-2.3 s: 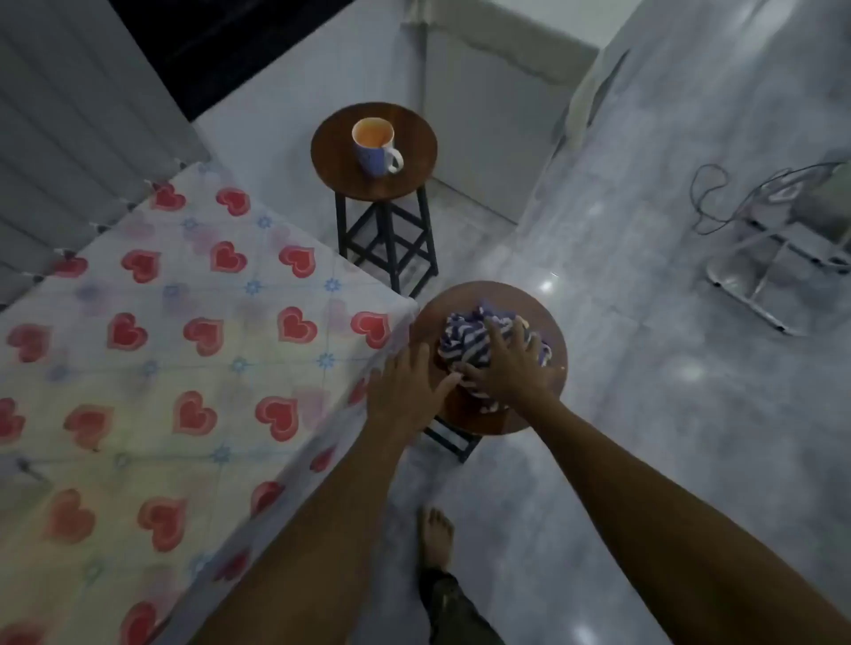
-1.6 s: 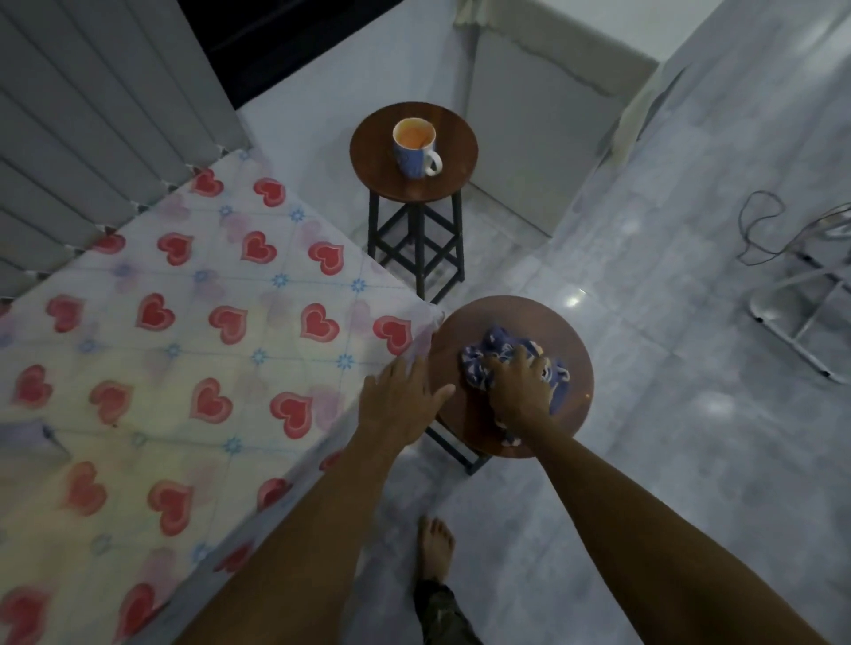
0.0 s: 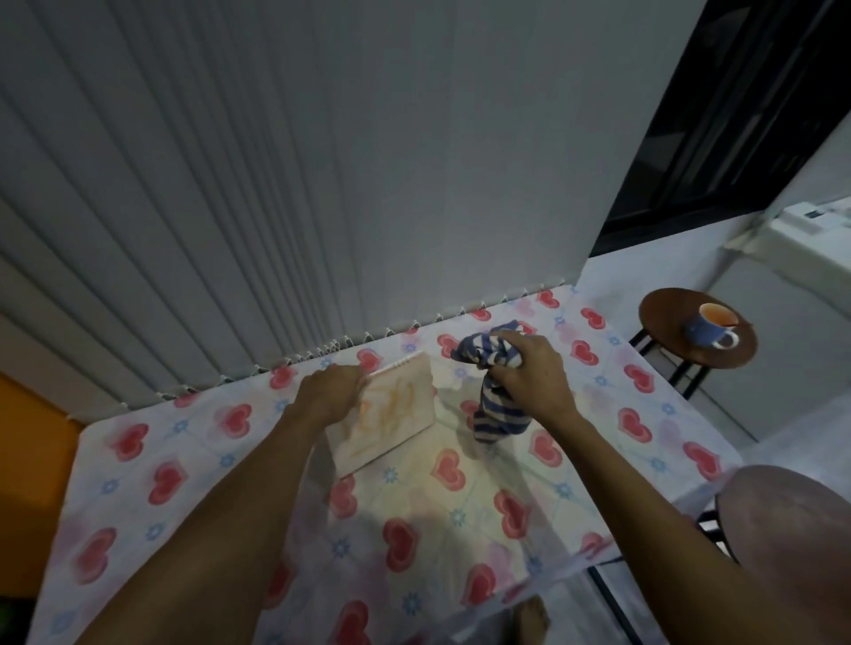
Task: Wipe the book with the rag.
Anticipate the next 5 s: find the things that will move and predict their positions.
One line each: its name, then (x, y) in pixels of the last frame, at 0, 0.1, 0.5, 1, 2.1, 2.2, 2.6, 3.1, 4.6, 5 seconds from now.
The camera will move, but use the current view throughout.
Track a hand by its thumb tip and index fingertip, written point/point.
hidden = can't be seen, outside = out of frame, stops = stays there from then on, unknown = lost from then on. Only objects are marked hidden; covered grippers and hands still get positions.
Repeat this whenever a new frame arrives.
blue and white striped rag: (495, 379) (491, 368) (428, 427) (433, 485) (427, 497) (427, 492) (429, 468) (440, 471) (425, 493) (445, 459)
cream spiral-bound book: (383, 414) (383, 405) (442, 401) (436, 450) (415, 451) stops
left hand: (366, 373)/(357, 387) (359, 367)/(356, 387) (398, 412)/(405, 412) (388, 476)/(401, 486) (393, 541)/(384, 456) (391, 547)/(384, 456) (389, 549)/(383, 454) (389, 548)/(382, 455) (394, 534)/(383, 455) (390, 549)/(383, 453)
right hand: (494, 365)/(494, 340) (489, 355)/(490, 329) (417, 427)/(422, 378) (405, 523)/(406, 468) (398, 533)/(399, 486) (399, 527)/(399, 481) (398, 501)/(399, 454) (413, 501)/(416, 460) (399, 536)/(393, 498) (433, 493)/(421, 463)

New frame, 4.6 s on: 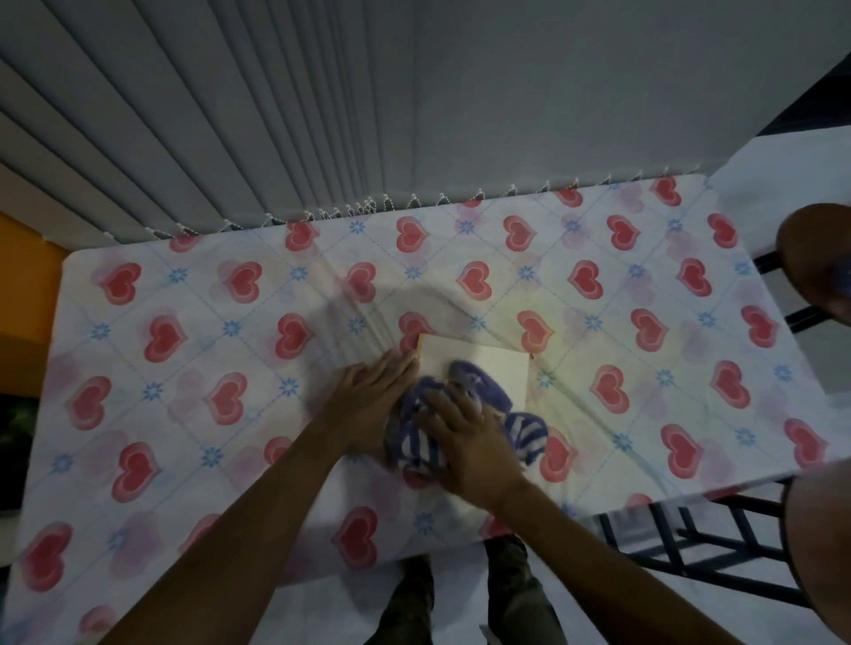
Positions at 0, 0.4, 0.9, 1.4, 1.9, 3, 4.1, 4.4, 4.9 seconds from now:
blue and white striped rag: (459, 419) (490, 386) (497, 405) (497, 426) (493, 430) (472, 376) (497, 448) (499, 471) (508, 486)
left hand: (415, 456)/(414, 362) (409, 473)/(414, 359) (406, 471)/(414, 356) (409, 473)/(413, 357) (414, 466)/(415, 358) (410, 468)/(406, 355) (411, 471)/(417, 356) (411, 471)/(416, 356) (439, 467)/(449, 368)
right hand: (422, 461)/(420, 415) (469, 422)/(459, 381) (487, 449)/(470, 401) (471, 462)/(455, 419) (455, 471)/(446, 417) (435, 405)/(430, 357) (451, 478)/(456, 425) (455, 504)/(450, 449) (507, 481)/(501, 428)

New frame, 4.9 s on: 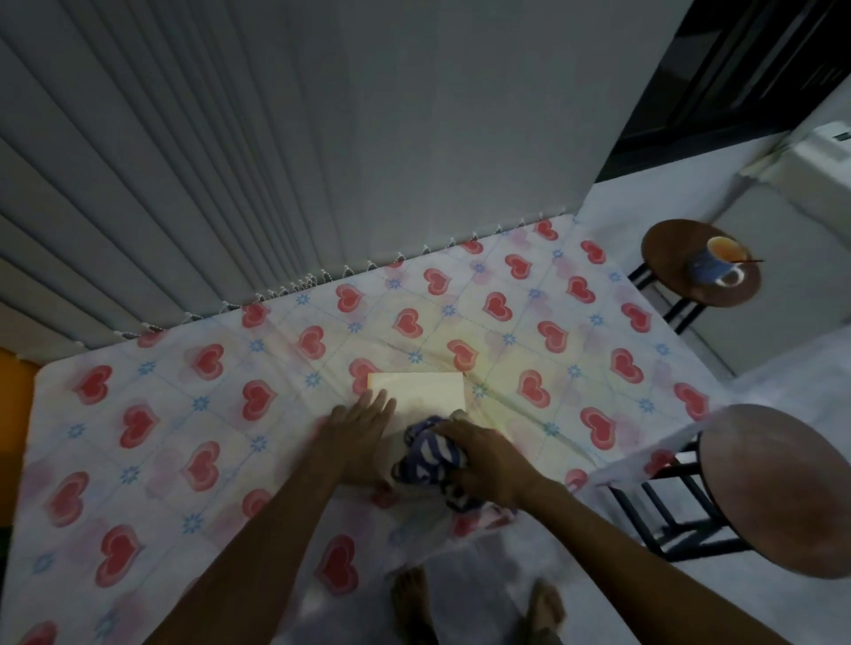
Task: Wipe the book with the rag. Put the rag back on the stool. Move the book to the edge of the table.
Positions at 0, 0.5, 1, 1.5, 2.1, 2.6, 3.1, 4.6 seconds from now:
blue and white striped rag: (436, 461) (673, 417) outside (819, 478) (809, 459) stops
cream spiral-bound book: (416, 415) (416, 415) (416, 415) (416, 415) (416, 415) (423, 425) (416, 435) (415, 414)
left hand: (397, 480)/(392, 395) (637, 451)/(587, 400) outside/(800, 411) (812, 508)/(761, 427) (692, 422)/(642, 378) (440, 437)/(385, 428) (391, 457)/(340, 475) (393, 437)/(371, 420)
right hand: (448, 472)/(437, 431) (664, 421)/(655, 380) outside (789, 499)/(794, 458) (695, 399)/(694, 372) (463, 394)/(454, 366) (421, 389)/(424, 374) (481, 392)/(465, 358)

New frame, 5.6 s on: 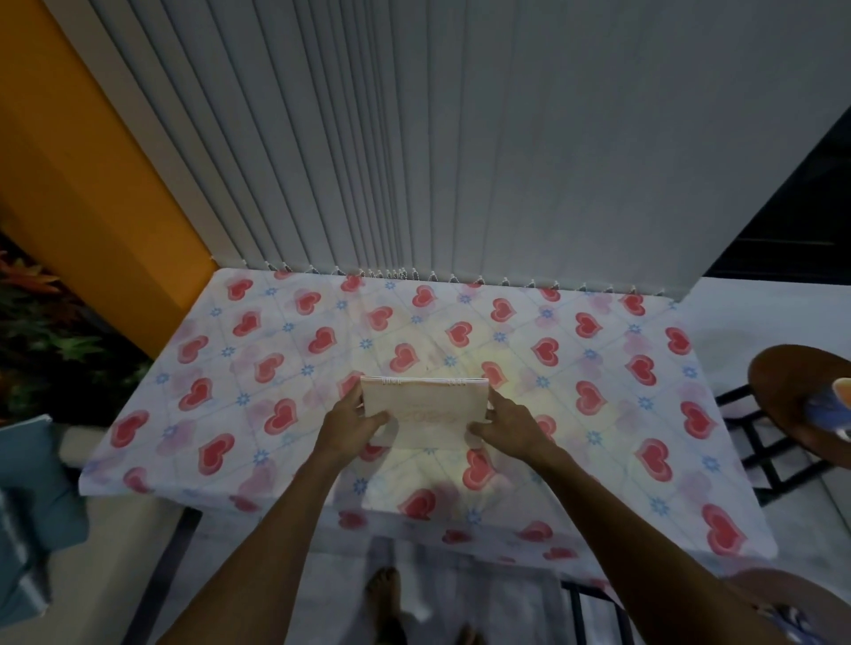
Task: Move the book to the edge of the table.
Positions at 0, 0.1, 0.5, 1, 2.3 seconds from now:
cream spiral-bound book: (425, 414) (427, 414) (430, 405) (420, 328) (416, 254)
left hand: (388, 413)/(379, 384) (389, 414)/(381, 383) (397, 406)/(389, 376) (393, 336)/(387, 310) (400, 275)/(386, 249)
right hand: (468, 425)/(474, 386) (468, 426)/(476, 385) (469, 421)/(478, 376) (456, 347)/(471, 311) (441, 272)/(463, 252)

